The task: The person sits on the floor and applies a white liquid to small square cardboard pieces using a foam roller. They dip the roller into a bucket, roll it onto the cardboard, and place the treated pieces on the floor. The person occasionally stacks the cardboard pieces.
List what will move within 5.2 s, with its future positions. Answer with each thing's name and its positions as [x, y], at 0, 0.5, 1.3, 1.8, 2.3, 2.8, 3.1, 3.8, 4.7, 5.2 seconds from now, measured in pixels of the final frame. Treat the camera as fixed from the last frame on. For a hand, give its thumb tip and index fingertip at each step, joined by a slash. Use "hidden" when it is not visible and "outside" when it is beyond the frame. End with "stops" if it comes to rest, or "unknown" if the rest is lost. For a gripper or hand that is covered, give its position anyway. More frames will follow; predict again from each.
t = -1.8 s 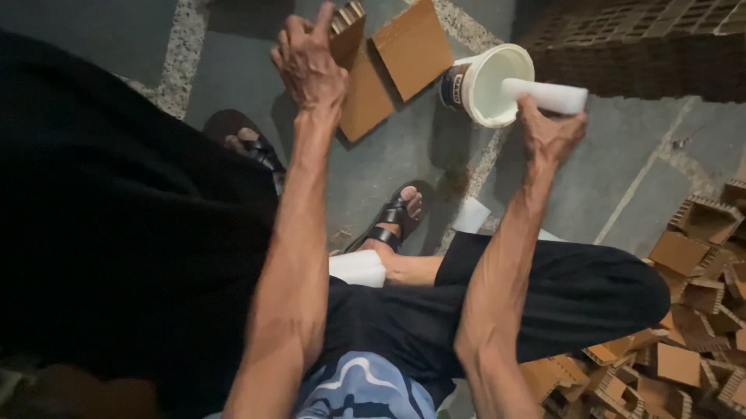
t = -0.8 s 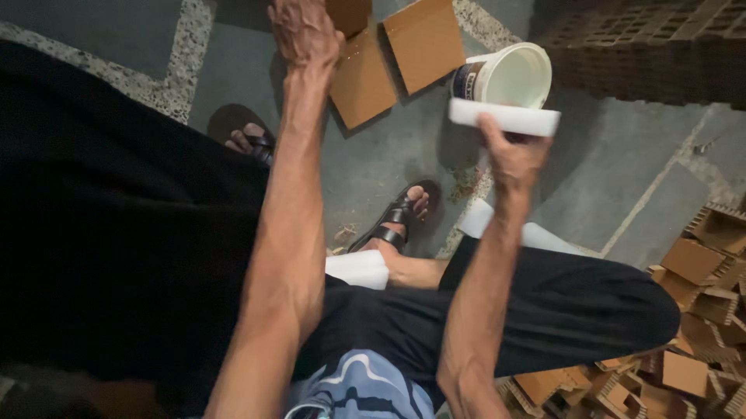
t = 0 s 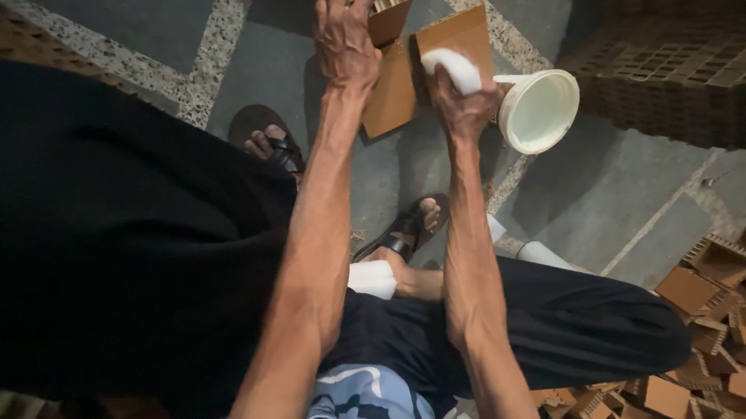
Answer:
white foam applicator block: [452, 69] [452, 43] [454, 35] [501, 139] [509, 163] [548, 169] [580, 175] [577, 120] [539, 146] [561, 93]
L-shaped three-square honeycomb cardboard piece: [404, 64] [407, 61] [409, 54] [453, 45] outside outside stops
L-shaped three-square honeycomb cardboard piece: hidden hidden hidden outside outside outside outside outside [471, 39] [478, 50]
left hand: [361, 32]/outside [368, 39]/outside [362, 37]/outside [353, 38]/outside outside outside [395, 26]/[286, 26] outside [438, 19]/[410, 7] [458, 35]/outside
right hand: [440, 65]/[455, 49] [439, 44]/[447, 40] [438, 40]/[449, 40] [482, 137]/[497, 134] [493, 156]/[506, 148] [537, 152]/[554, 147] [567, 160]/[582, 159] [565, 118]/[586, 124] [521, 145]/[536, 131] [550, 86]/[562, 72]

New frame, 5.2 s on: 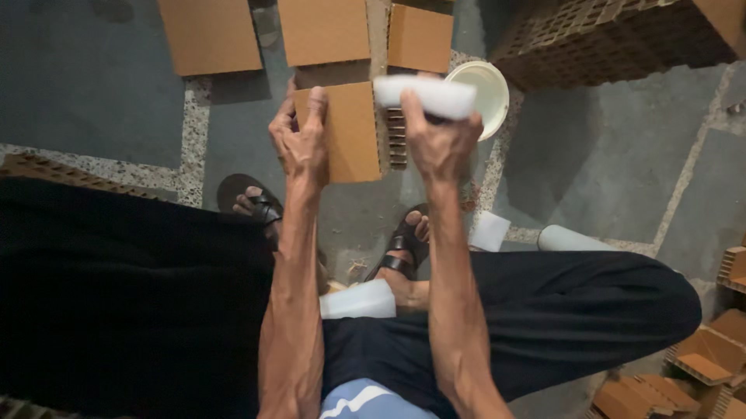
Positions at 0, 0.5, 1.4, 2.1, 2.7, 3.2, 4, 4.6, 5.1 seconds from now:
white foam applicator block: [425, 95] [434, 141] [435, 157] [485, 106] [472, 121] [486, 100] [464, 127] [479, 109] [476, 147]
L-shaped three-square honeycomb cardboard piece: [338, 91] [337, 85] [334, 84] [355, 78] [359, 74] [351, 110] [352, 144] [372, 131] [386, 132]
left hand: [317, 87]/[306, 68] [314, 89]/[310, 75] [309, 88]/[309, 71] [334, 90]/[320, 56] [316, 52]/[312, 28] [312, 80]/[302, 41] [325, 99]/[309, 54] [346, 92]/[332, 49] [353, 90]/[347, 42]
right hand: [408, 94]/[422, 79] [421, 141]/[428, 127] [421, 161]/[423, 147] [476, 110]/[486, 104] [473, 115]/[461, 131] [501, 103]/[484, 89] [476, 114]/[461, 110] [493, 113]/[480, 110] [459, 147]/[484, 130]

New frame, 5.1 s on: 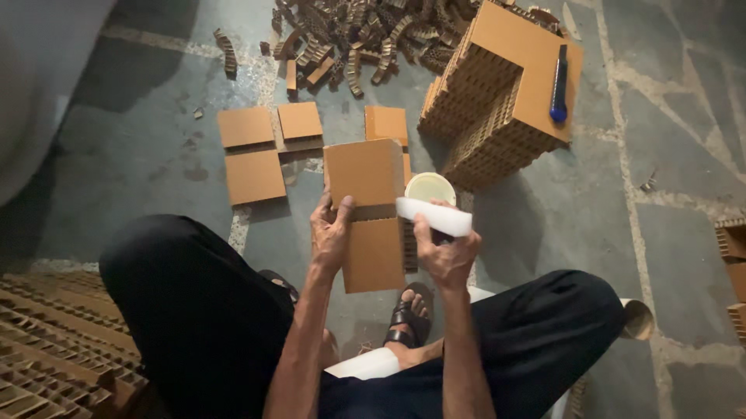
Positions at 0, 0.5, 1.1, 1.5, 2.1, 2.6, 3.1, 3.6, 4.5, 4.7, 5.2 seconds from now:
white foam applicator block: [434, 216] [440, 159] [458, 148] [463, 164] [472, 143] [472, 148] [455, 185] [451, 188] [446, 244] [473, 176] [452, 227]
L-shaped three-square honeycomb cardboard piece: [373, 216] [374, 222] [379, 226] [376, 226] [382, 231] [379, 234] [376, 231] [377, 231] [379, 225] [383, 235] [376, 231]
left hand: [350, 198]/[345, 175] [356, 204]/[351, 178] [360, 205]/[357, 176] [358, 204]/[358, 177] [359, 207]/[367, 185] [356, 212]/[363, 191] [352, 210]/[360, 192] [353, 208]/[362, 194] [356, 203]/[367, 187] [360, 211]/[369, 193] [355, 206]/[366, 192]
right hand: [422, 219]/[436, 205] [427, 160]/[438, 148] [446, 155]/[453, 140] [451, 168]/[456, 155] [462, 147]/[463, 138] [463, 154]/[465, 137] [446, 192]/[454, 168] [449, 214]/[454, 166] [435, 250]/[443, 241] [456, 178]/[477, 173] [437, 233]/[444, 231]

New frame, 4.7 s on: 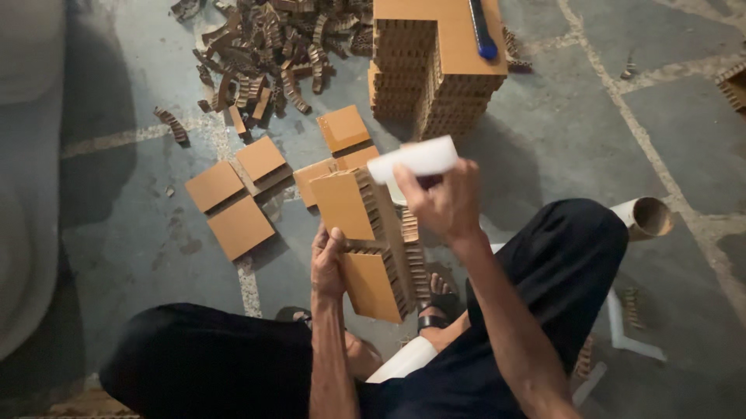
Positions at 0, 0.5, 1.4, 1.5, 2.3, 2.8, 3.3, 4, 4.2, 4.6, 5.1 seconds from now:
white foam applicator block: [413, 161] [415, 216] [417, 152] [418, 180] [420, 250] [456, 236] [424, 176] [451, 180] [447, 173] [374, 206] [368, 182]
L-shaped three-square honeycomb cardboard piece: [368, 244] [361, 243] [377, 258] [371, 256] [356, 244] [330, 234] [317, 233] [319, 197] [330, 200] [338, 195] [341, 203]
left hand: [336, 231]/[340, 210] [330, 229]/[337, 211] [337, 236]/[349, 215] [335, 234]/[345, 212] [322, 235]/[336, 218] [286, 238]/[304, 222] [260, 249]/[272, 222] [301, 229]/[302, 212] [307, 226]/[311, 210] [324, 227]/[325, 214] [331, 233]/[332, 218]
right hand: [397, 169]/[415, 156] [401, 228]/[410, 223] [403, 170]/[407, 153] [401, 198]/[407, 186] [407, 264]/[408, 247] [446, 247]/[452, 230] [417, 183]/[423, 174] [446, 176]/[444, 181] [445, 176]/[441, 170] [360, 207]/[369, 189] [359, 193]/[363, 181]

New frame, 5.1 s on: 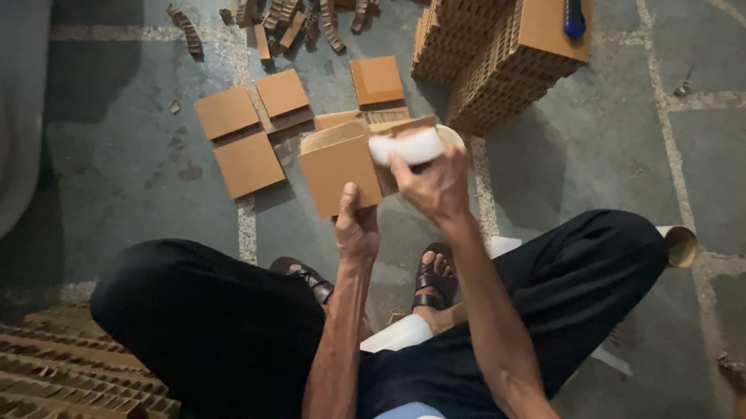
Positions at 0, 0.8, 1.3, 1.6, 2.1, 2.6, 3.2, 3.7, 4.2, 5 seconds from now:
white foam applicator block: [406, 147] [408, 185] [474, 142] [450, 147] [467, 139] [452, 176] [383, 229] [372, 208] [385, 227] [380, 215]
L-shaped three-square honeycomb cardboard piece: [364, 163] [359, 160] [352, 180] [370, 205] [347, 210] [356, 212] [370, 203] stops
left hand: [348, 192]/[350, 176] [334, 190]/[339, 174] [330, 205]/[331, 194] [350, 226]/[349, 219] [314, 238]/[318, 230] [339, 237]/[321, 252] [353, 240]/[331, 252] stops
right hand: [394, 157]/[400, 145] [393, 192]/[398, 179] [459, 142]/[469, 134] [443, 153]/[453, 150] [456, 145]/[466, 144] [445, 172]/[457, 164] [377, 231]/[382, 222] [366, 208]/[372, 198] [377, 231]/[385, 227] [375, 225]/[381, 218]

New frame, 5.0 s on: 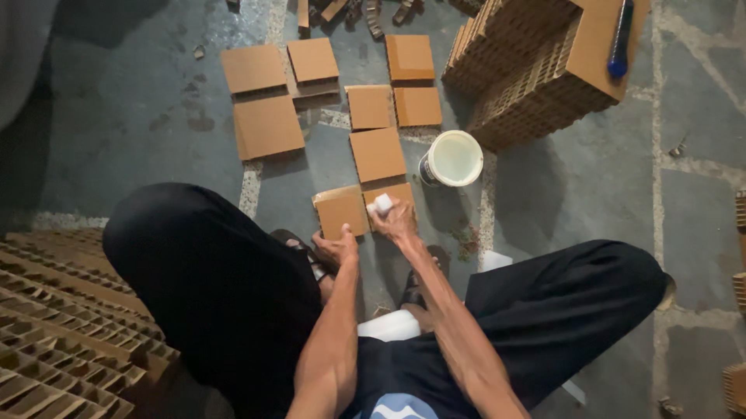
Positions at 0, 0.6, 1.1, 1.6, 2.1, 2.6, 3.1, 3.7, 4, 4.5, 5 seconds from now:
white foam applicator block: [380, 205] [389, 199] [381, 166] [382, 170] [390, 200] [473, 163] [470, 158] [487, 151] [477, 175] [393, 184] [387, 194]
L-shaped three-square honeycomb cardboard piece: [367, 191] [379, 224] [379, 223] [378, 223] [377, 222] [359, 206] [359, 182] [357, 189] stops
left hand: [346, 227]/[322, 232] [364, 248]/[328, 235] [365, 250]/[329, 237] [363, 249]/[328, 235] [364, 248]/[328, 235] [326, 201]/[314, 185] [338, 178]/[314, 147] [364, 226]/[320, 211] [364, 223]/[320, 213] [370, 236]/[339, 210] [377, 254]/[362, 222]
right hand: [374, 213]/[380, 208] [384, 199]/[387, 199] [376, 169]/[381, 167] [378, 175]/[381, 172] [383, 209]/[390, 203] [461, 159]/[467, 159] [461, 161]/[472, 158] [473, 155]/[485, 153] [467, 176]/[482, 179] [386, 185]/[394, 177] [379, 198]/[385, 196]

